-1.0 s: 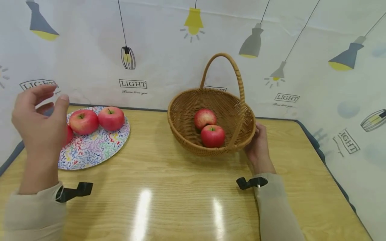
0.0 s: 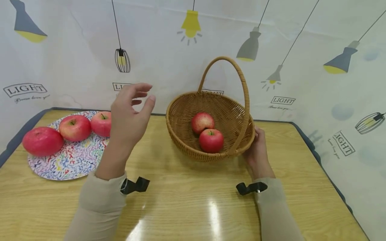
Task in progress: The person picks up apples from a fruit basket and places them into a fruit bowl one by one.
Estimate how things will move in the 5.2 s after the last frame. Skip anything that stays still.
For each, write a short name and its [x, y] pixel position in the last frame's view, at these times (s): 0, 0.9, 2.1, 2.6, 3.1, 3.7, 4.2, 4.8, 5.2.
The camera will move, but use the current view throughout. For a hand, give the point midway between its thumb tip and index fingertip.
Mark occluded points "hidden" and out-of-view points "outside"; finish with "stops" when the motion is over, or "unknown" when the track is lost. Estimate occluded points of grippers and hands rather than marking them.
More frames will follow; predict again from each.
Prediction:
left hand: [156, 94] [193, 119] [203, 132] [202, 134] stops

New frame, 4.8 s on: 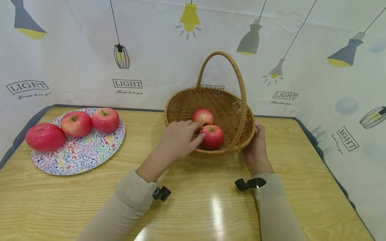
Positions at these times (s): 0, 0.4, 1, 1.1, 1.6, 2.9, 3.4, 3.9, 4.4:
red apple: [212, 137] [212, 137] [212, 137] [212, 137] [212, 136] [217, 137] [217, 138] [218, 139] [217, 124]
left hand: [203, 132] [204, 131] [209, 134] [210, 133] [215, 129] [218, 136] [217, 138] [219, 140] [221, 125]

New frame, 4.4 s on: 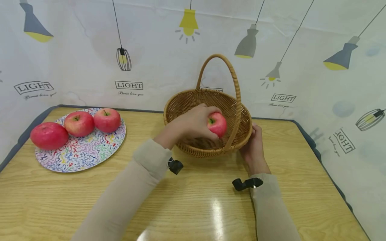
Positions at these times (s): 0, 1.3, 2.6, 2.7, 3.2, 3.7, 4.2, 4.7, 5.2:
red apple: [215, 125] [183, 120] [121, 135] [121, 135] [108, 134] [114, 142] [114, 144] [114, 145] [116, 148]
left hand: [219, 126] [190, 120] [133, 132] [133, 132] [121, 131] [125, 140] [125, 143] [125, 145] [127, 148]

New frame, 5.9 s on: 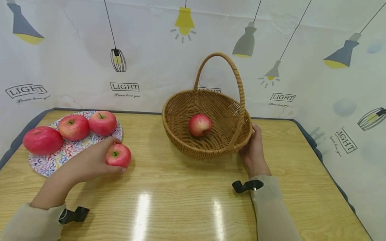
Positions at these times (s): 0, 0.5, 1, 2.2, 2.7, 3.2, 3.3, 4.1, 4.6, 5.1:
red apple: [118, 156] [117, 155] [110, 150] [106, 142] [101, 142] [91, 148] [88, 148] [80, 147] stops
left hand: [128, 157] [127, 156] [121, 149] [115, 143] [111, 142] [103, 147] [100, 148] [87, 145] stops

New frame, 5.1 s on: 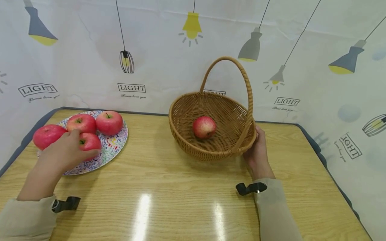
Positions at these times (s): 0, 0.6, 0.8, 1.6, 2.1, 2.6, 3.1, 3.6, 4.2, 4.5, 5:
red apple: [87, 145] [91, 144] [91, 143] [94, 142] [95, 142] [95, 142] [93, 143] [93, 144] [90, 145] stops
left hand: [95, 142] [99, 140] [100, 140] [101, 140] [102, 141] [103, 140] [101, 139] [102, 137] [106, 133] [127, 136] [159, 127]

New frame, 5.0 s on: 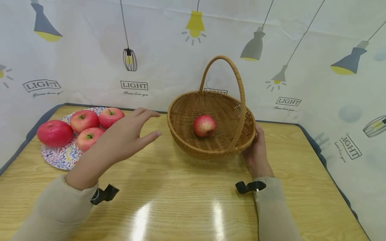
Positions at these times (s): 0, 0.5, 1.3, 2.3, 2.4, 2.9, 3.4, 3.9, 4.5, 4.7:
red apple: [204, 125] [204, 125] [204, 125] [208, 128] [208, 129] [206, 135] [206, 135] [209, 125] [205, 112] [200, 110]
left hand: [162, 124] [192, 119] [208, 115] [216, 125] [216, 128] [215, 128] [211, 133] [216, 124] [210, 112] [206, 109]

